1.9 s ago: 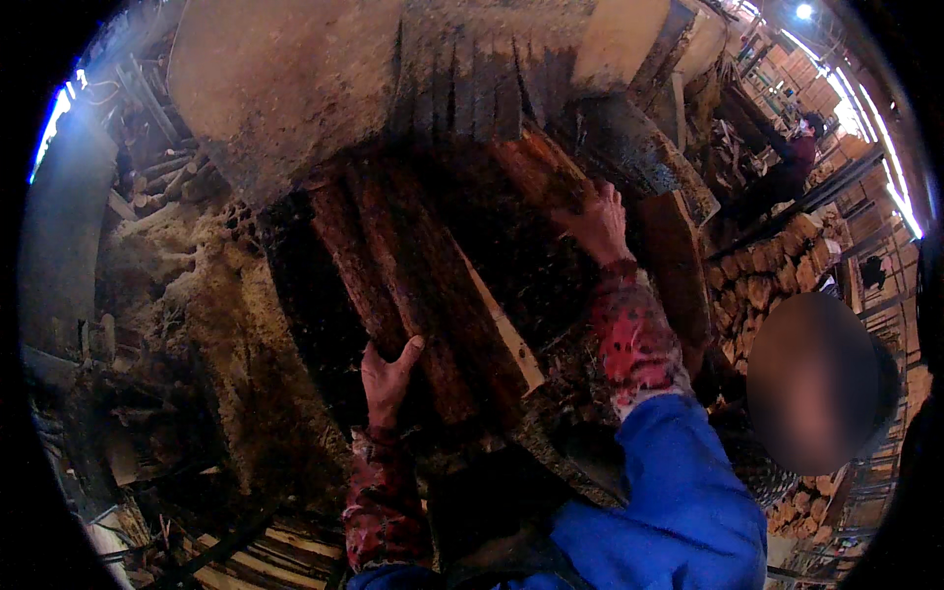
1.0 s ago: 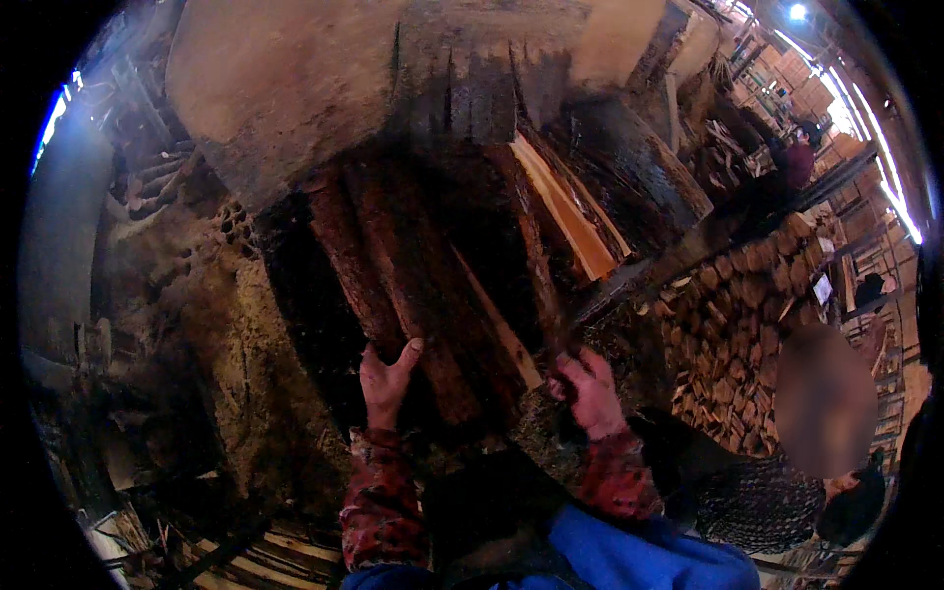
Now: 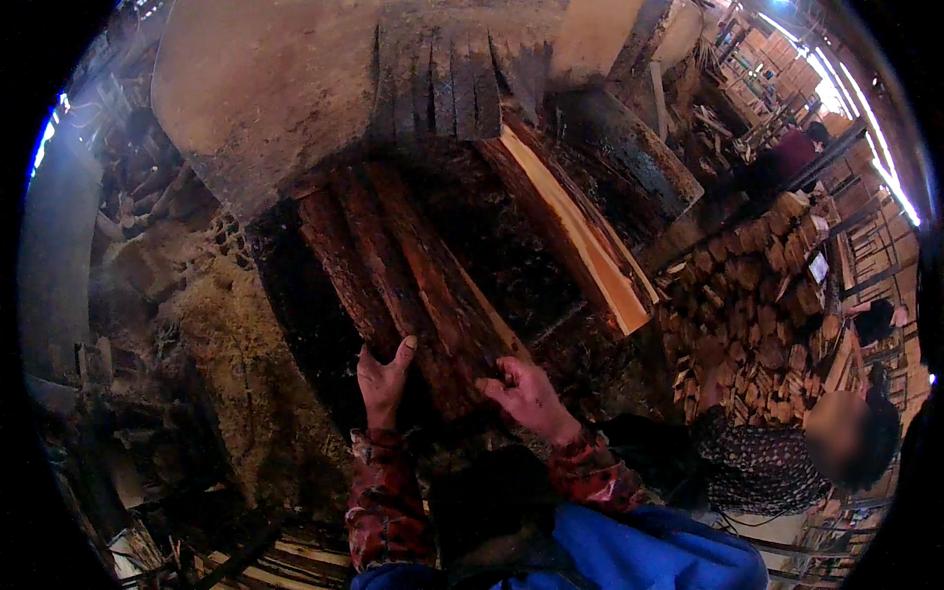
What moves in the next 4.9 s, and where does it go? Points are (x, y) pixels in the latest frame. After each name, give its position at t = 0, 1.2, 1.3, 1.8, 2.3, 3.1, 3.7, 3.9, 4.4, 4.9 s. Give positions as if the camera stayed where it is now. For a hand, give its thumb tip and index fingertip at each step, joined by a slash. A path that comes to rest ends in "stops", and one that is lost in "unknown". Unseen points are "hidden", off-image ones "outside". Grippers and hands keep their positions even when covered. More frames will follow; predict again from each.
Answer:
bundle of bark-covered wood slabs: (410, 288) (408, 302) (410, 307) (394, 295) (397, 286) (395, 286) (398, 288) (402, 287) (396, 285) (393, 282)
narrow bark-covered wood slab: (440, 273) (452, 304) (452, 304) hidden hidden hidden hidden hidden hidden hidden
reddish bark-covered wood slab: hidden (390, 239) (388, 251) (343, 264) (409, 270) (415, 277) (415, 277) (415, 277) hidden hidden
bark-covered slab with a round knot: hidden hidden hidden (533, 162) (533, 162) (552, 172) (546, 259) (547, 280) (423, 267) (412, 252)
right hand: (484, 384)/(492, 367) (490, 328)/(499, 308) (476, 316)/(487, 304) (437, 317)/(435, 267) (485, 358)/(492, 322) (607, 236)/(629, 205) (586, 383)/(612, 358) (587, 417)/(616, 390) (516, 388)/(535, 355) (489, 362)/(508, 322)

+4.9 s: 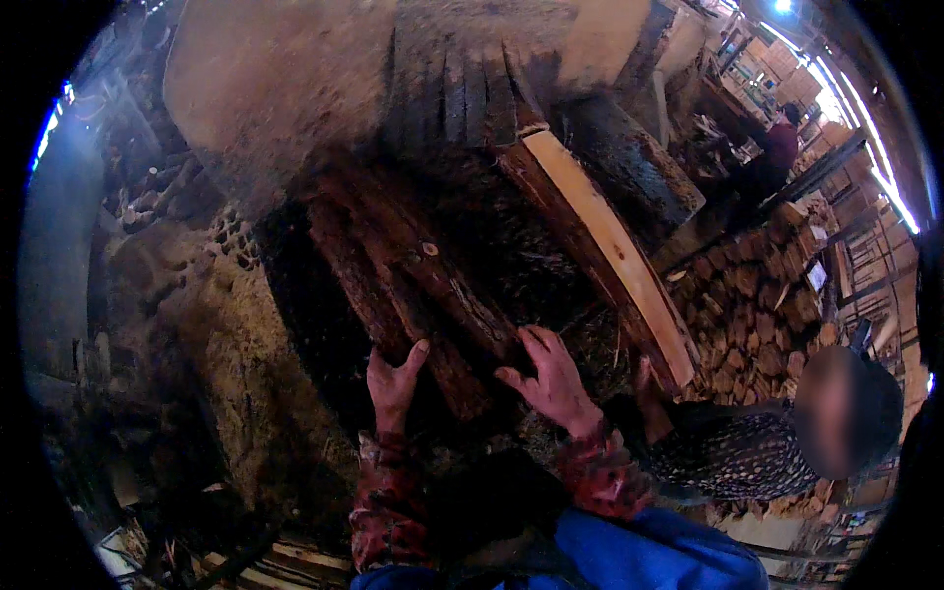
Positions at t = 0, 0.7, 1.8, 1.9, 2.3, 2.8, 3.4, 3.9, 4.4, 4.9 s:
bundle of bark-covered wood slabs: (409, 285) (413, 284) (413, 284) (428, 280) (413, 282) (421, 284) (416, 285) (419, 281) (421, 284) (426, 281)
long dark bark-covered wood slab: hidden hidden (554, 167) (576, 172) (575, 158) (585, 252) (497, 278) (452, 236) (460, 228) (479, 244)
right hand: (504, 368)/(522, 328) (505, 297)/(516, 262) (580, 205)/(590, 185) (603, 204)/(615, 198) (618, 209)/(630, 193) (627, 386)/(645, 365) (586, 394)/(592, 373) (512, 347)/(524, 313) (511, 284)/(523, 249) (489, 276)/(495, 251)

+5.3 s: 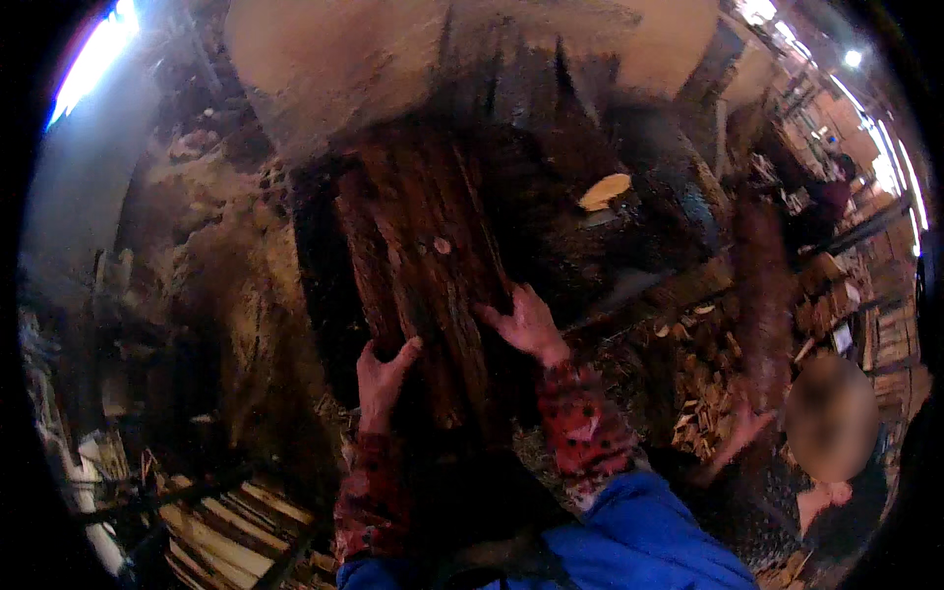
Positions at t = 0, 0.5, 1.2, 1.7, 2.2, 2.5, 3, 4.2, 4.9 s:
bundle of bark-covered wood slabs: (425, 280) (434, 341) (423, 383) (328, 456) (354, 559) outside outside outside outside
bark-covered slab with a round knot: (444, 254) (455, 335) hidden hidden hidden hidden hidden outside outside
left hand: (412, 343)/(399, 338) (421, 409)/(421, 392) (465, 476)/(457, 407) (385, 490)/(401, 438) (354, 558)/(390, 530) (387, 577)/(418, 546) outside outside outside
right hand: (487, 314)/(501, 282) (535, 383)/(538, 360) (559, 394)/(552, 385) (421, 409)/(425, 406) (383, 467)/(395, 482) (389, 524)/(410, 524) outside outside outside

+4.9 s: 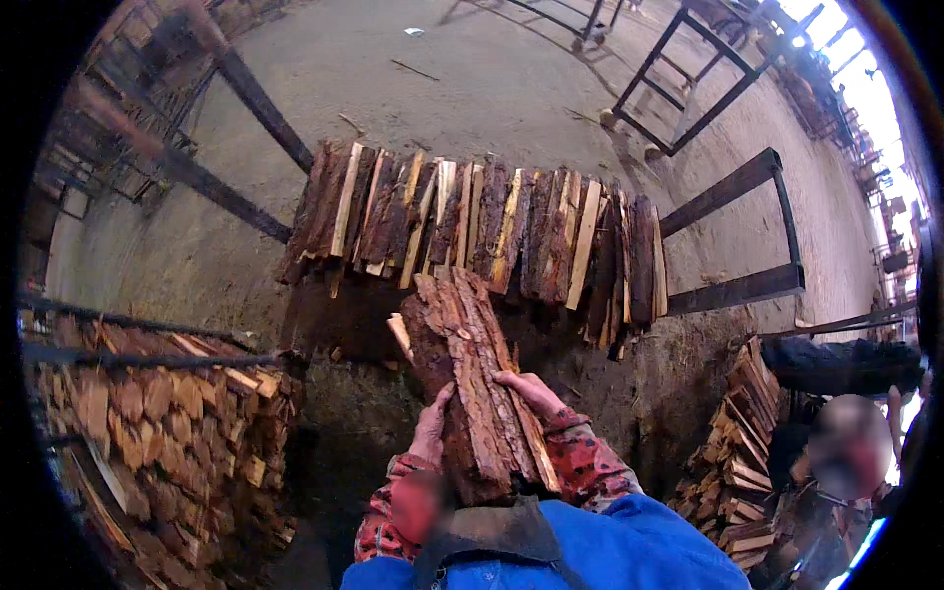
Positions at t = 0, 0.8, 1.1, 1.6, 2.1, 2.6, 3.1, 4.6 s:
bundle of bark-covered wood slabs: (472, 381) (413, 261) (414, 217) (438, 214) stops
bark-covered slab with a round knot: (475, 361) (414, 237) (419, 200) (433, 202) (435, 203) (435, 203) hidden hidden
left hand: (451, 389)/(461, 394) (396, 274)/(402, 288) (397, 241)/(399, 240) (418, 244)/(398, 235) (421, 261)/(403, 249) (381, 300)/(370, 291) (396, 317)/(382, 313) (495, 416)/(492, 407)
right hand: (500, 379)/(496, 393) (436, 283)/(435, 292) (431, 246)/(436, 248) (448, 262)/(468, 247) (446, 361)/(461, 363) (418, 332)/(428, 335) (461, 429)/(465, 432) (442, 514)/(443, 512)

